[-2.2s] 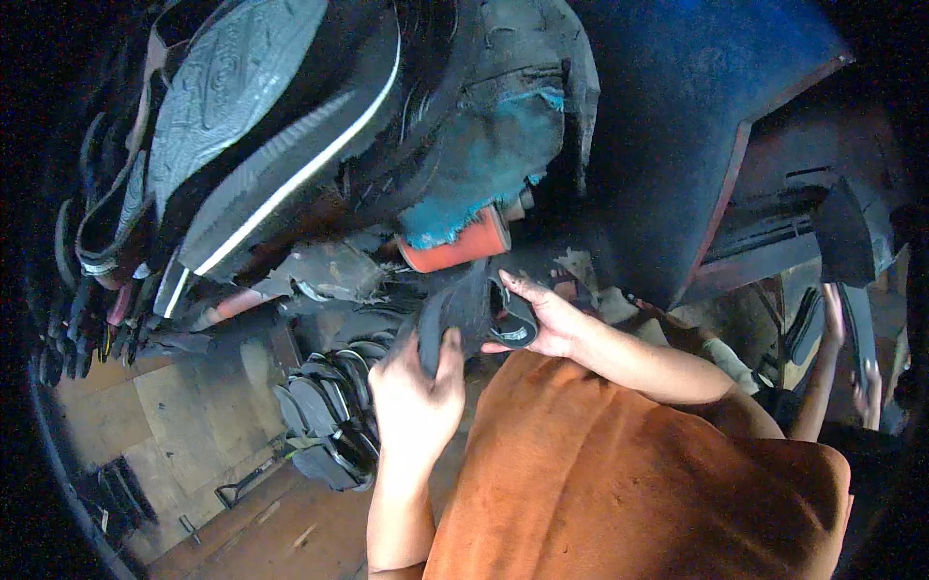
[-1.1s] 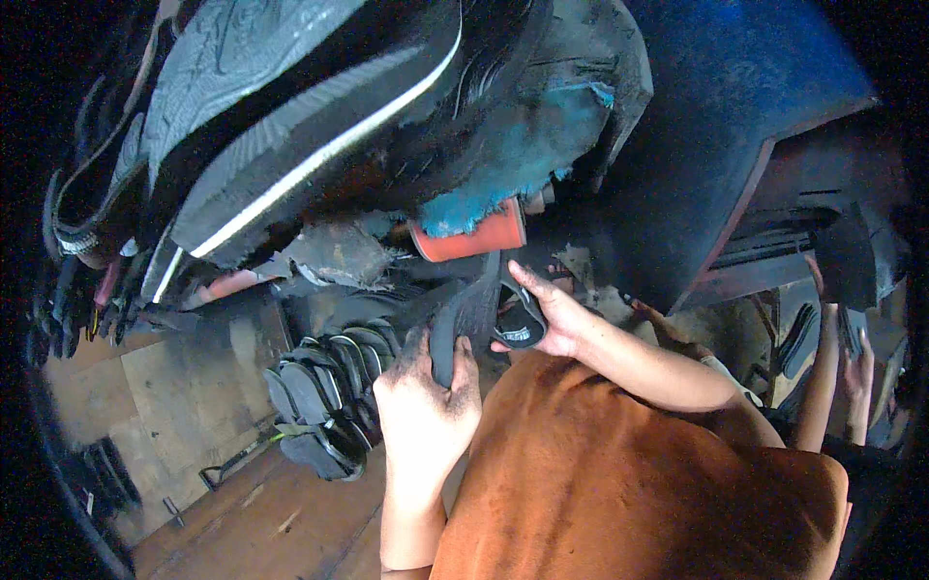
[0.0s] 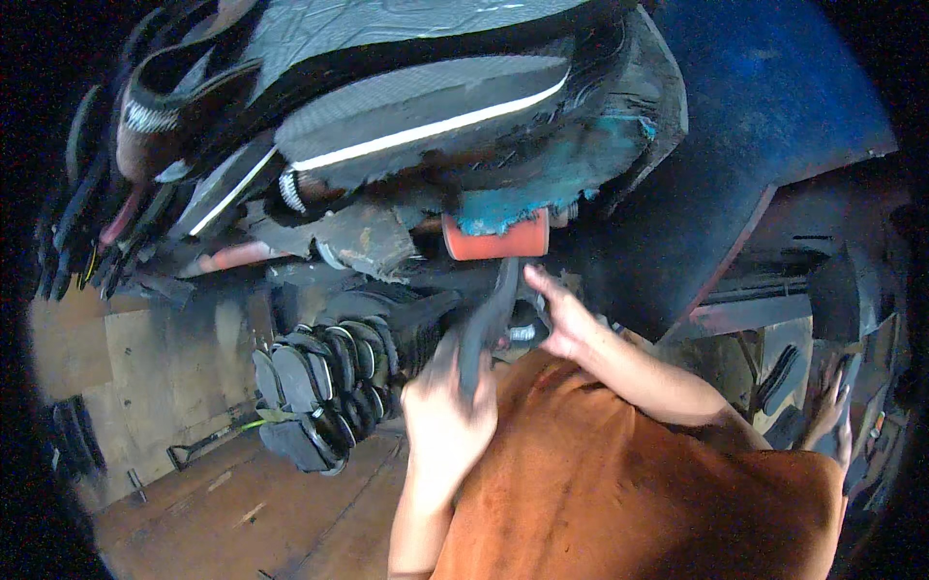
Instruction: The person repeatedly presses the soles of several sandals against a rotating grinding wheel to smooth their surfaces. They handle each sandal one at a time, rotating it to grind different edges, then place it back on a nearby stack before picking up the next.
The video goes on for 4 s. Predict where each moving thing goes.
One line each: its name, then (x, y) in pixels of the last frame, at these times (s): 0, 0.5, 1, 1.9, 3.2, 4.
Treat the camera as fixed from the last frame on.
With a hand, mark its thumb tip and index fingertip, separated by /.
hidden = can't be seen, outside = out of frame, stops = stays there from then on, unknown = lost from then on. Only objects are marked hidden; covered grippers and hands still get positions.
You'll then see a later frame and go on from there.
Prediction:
black slide sandal with white label: (493, 316) (501, 345) (494, 320) (533, 312) (534, 311) (497, 321)
left hand: (485, 358)/(473, 348) (474, 431)/(460, 411) (520, 333)/(498, 291) (544, 317)/(525, 279) (526, 306)/(520, 291) (497, 295)/(486, 303)
right hand: (525, 267)/(500, 277) (521, 314)/(528, 258) (506, 309)/(494, 276) (530, 274)/(516, 264) (520, 271)/(519, 252) (490, 371)/(501, 263)

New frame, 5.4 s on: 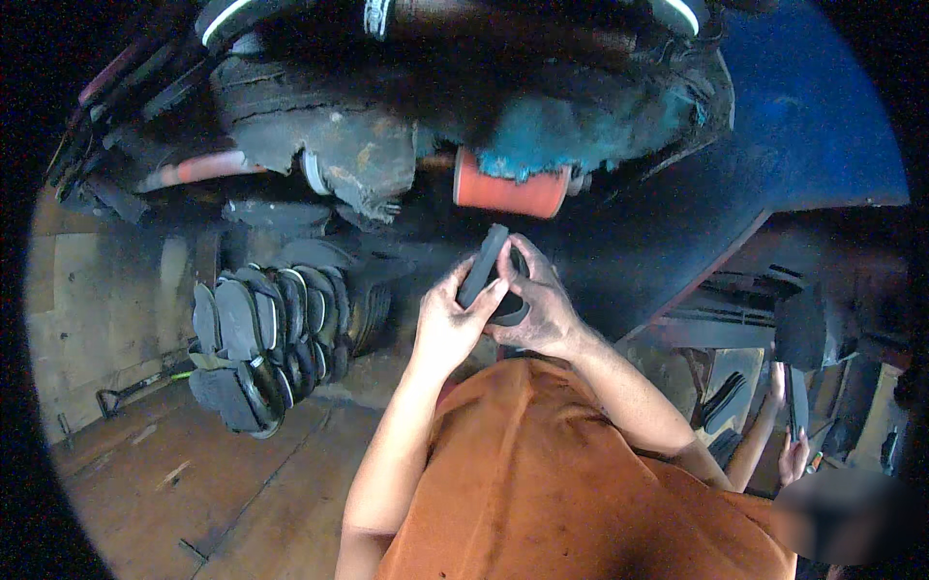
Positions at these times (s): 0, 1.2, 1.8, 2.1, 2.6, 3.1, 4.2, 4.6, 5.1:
black slide sandal with white label: (489, 278) (504, 283) (486, 261) (498, 257) (496, 256) (506, 250) (374, 503) hidden hidden
left hand: (497, 280)/(492, 262) (502, 231)/(486, 234) (502, 242)/(477, 239) (519, 244)/(497, 244) (503, 260)/(485, 244) (521, 250)/(499, 245) (84, 359)/(96, 316) unknown
right hand: (487, 335)/(493, 249) (482, 325)/(480, 244) (458, 332)/(471, 262) (482, 327)/(486, 258) (483, 311)/(483, 258) (489, 311)/(491, 250) (614, 535)/(693, 568) outside outside

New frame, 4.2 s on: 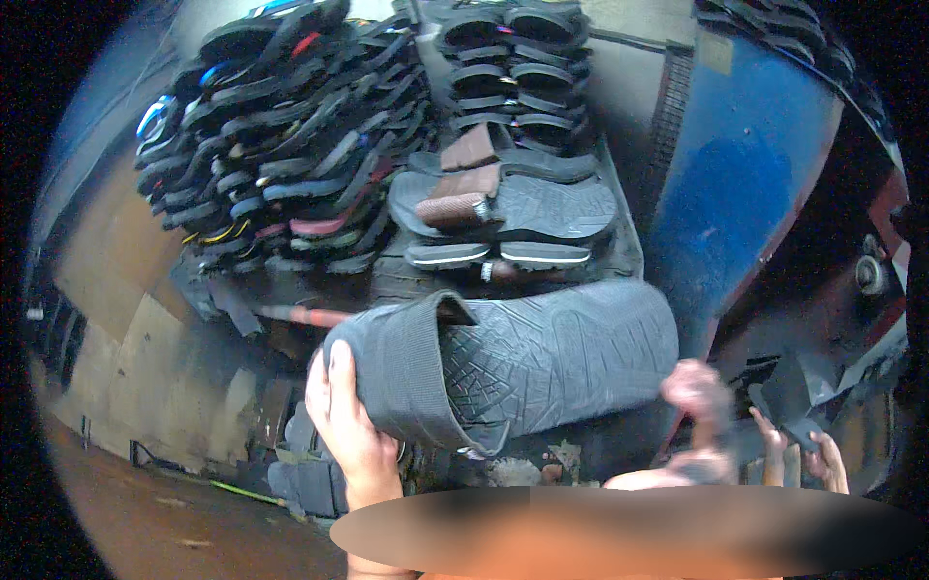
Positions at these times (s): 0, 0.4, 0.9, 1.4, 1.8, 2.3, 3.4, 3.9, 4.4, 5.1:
black slide sandal with white label: (496, 365) (379, 363) (416, 192) (382, 220) (382, 220) hidden hidden hidden hidden hidden
black slide sandal with wide strap: (308, 486) (308, 486) (308, 486) (308, 486) (320, 483) (341, 488) (522, 402) (524, 407) (532, 404) (528, 429)
left hand: (343, 348)/(354, 338) (275, 323)/(331, 301) (337, 476)/(359, 475) (295, 504)/(312, 500) (308, 487)/(280, 470) (355, 470)/(345, 436) (536, 388)/(524, 389) (532, 399)/(526, 393) (541, 402)/(532, 394) (524, 444)/(508, 424)
right hand: (606, 490)/(629, 442) (546, 460)/(509, 476) (460, 243)/(450, 197) (464, 225)/(455, 193) (441, 317)/(410, 271) (444, 501)/(441, 463) (517, 442)/(522, 398) (519, 446)/(524, 404) (520, 423)/(547, 391) (571, 401)/(540, 403)

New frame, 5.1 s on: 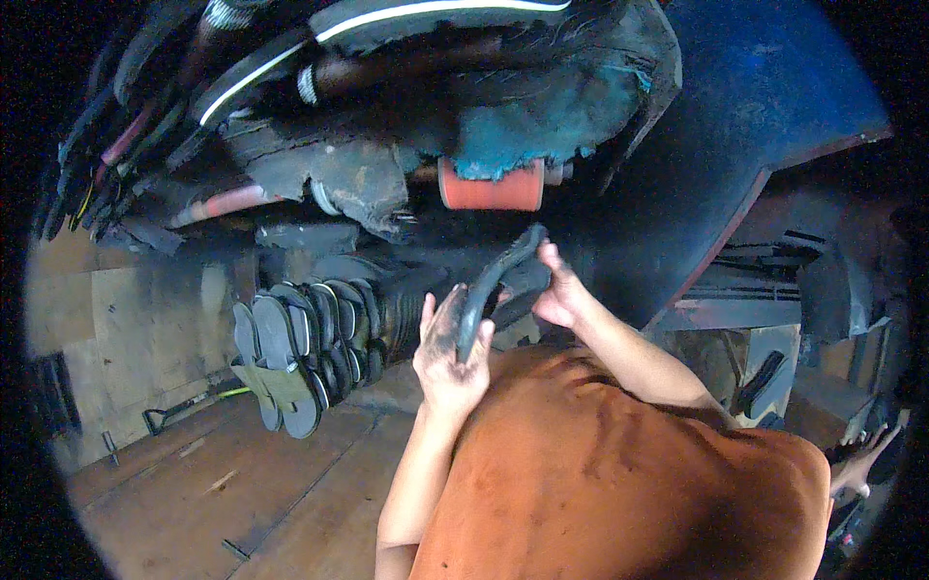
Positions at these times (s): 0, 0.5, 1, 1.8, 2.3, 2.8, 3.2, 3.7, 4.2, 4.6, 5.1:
black slide sandal with wide strap: (496, 284) (481, 259) (489, 265) (490, 269) (510, 258) (513, 257) (496, 264) (500, 259) (495, 264) (491, 301) (482, 257)
left hand: (487, 323)/(460, 295) (487, 273)/(472, 249) (482, 291)/(475, 250) (491, 300)/(469, 250) (500, 279)/(501, 245) (518, 273)/(496, 237) (491, 290)/(488, 249) (487, 290)/(493, 250) (472, 319)/(474, 272) (478, 385)/(453, 319) (482, 281)/(475, 234)
right hand: (554, 244)/(513, 242) (503, 229)/(481, 230) (518, 233)/(495, 236) (519, 232)/(503, 225) (531, 230)/(511, 226) (535, 231)/(513, 231) (524, 232)/(502, 230) (528, 235)/(521, 219) (525, 239)/(533, 219) (516, 288)/(550, 221) (512, 231)/(492, 221)

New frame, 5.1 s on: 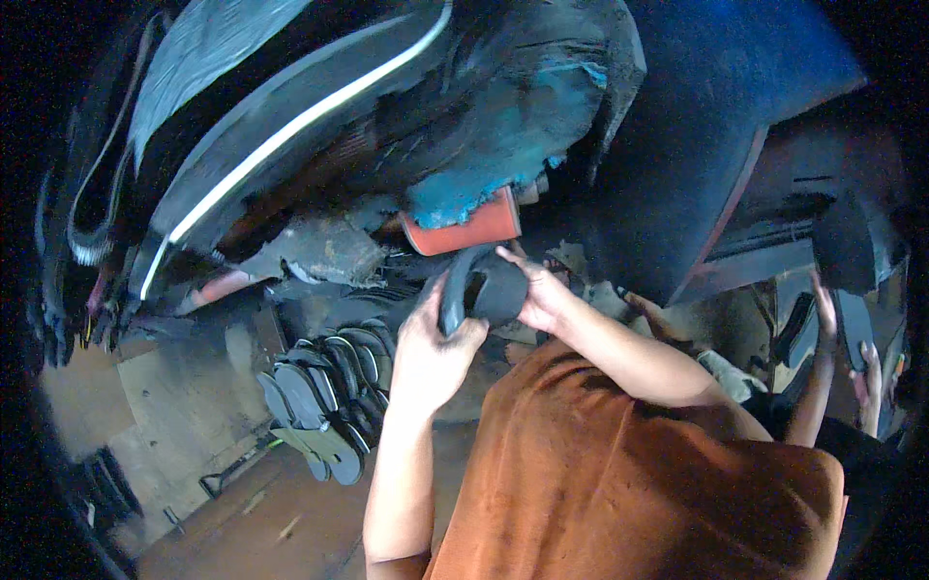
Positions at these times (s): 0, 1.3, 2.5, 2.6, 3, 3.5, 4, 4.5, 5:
black slide sandal with wide strap: (479, 287) (484, 298) (475, 354) (476, 370) (487, 353) (511, 318) (492, 322) (500, 324) (507, 282)
left hand: (480, 320)/(464, 269) (473, 351)/(459, 292) (469, 451)/(433, 390) (476, 472)/(442, 407) (490, 435)/(475, 398) (495, 333)/(467, 274) (494, 272)/(479, 250) (499, 275)/(482, 250) (512, 280)/(502, 253)
right hand: (504, 249)/(483, 241) (506, 254)/(486, 258) (492, 305)/(498, 251) (487, 333)/(503, 256) (485, 336)/(498, 249) (497, 343)/(518, 235) (495, 358)/(475, 286) (508, 356)/(480, 288) (524, 329)/(498, 270)

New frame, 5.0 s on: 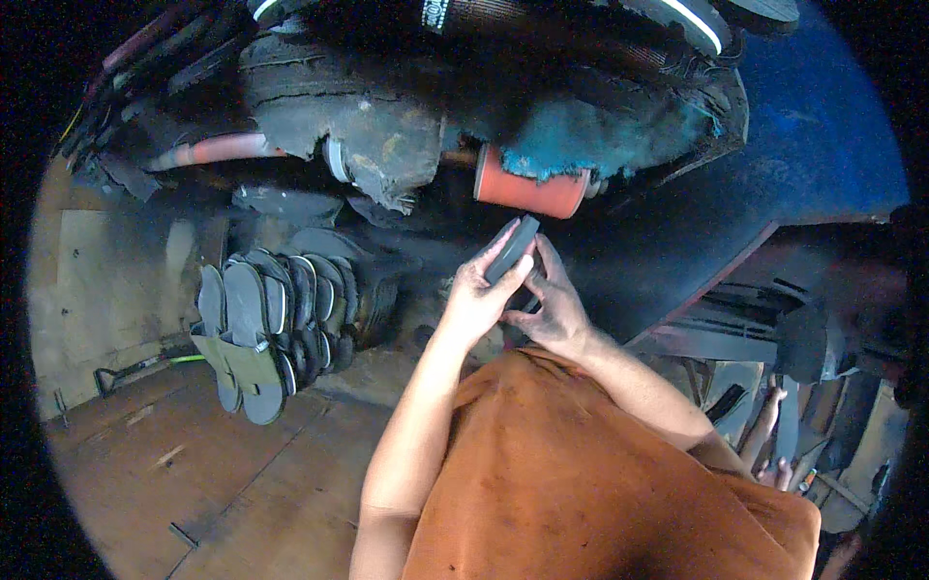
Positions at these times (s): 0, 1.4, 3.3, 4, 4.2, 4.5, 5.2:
black slide sandal with wide strap: (514, 264) (518, 253) (509, 251) (518, 244) (506, 247) (513, 249) (501, 251)
left hand: (529, 261)/(521, 235) (533, 257)/(512, 240) (536, 244)/(498, 251) (532, 254)/(510, 254) (525, 243)/(500, 245) (533, 249)/(512, 250) (488, 261)/(479, 246)
right hand: (504, 316)/(508, 250) (525, 293)/(519, 249) (507, 300)/(507, 256) (517, 296)/(512, 252) (487, 316)/(492, 265) (517, 306)/(511, 254) (538, 232)/(520, 225)

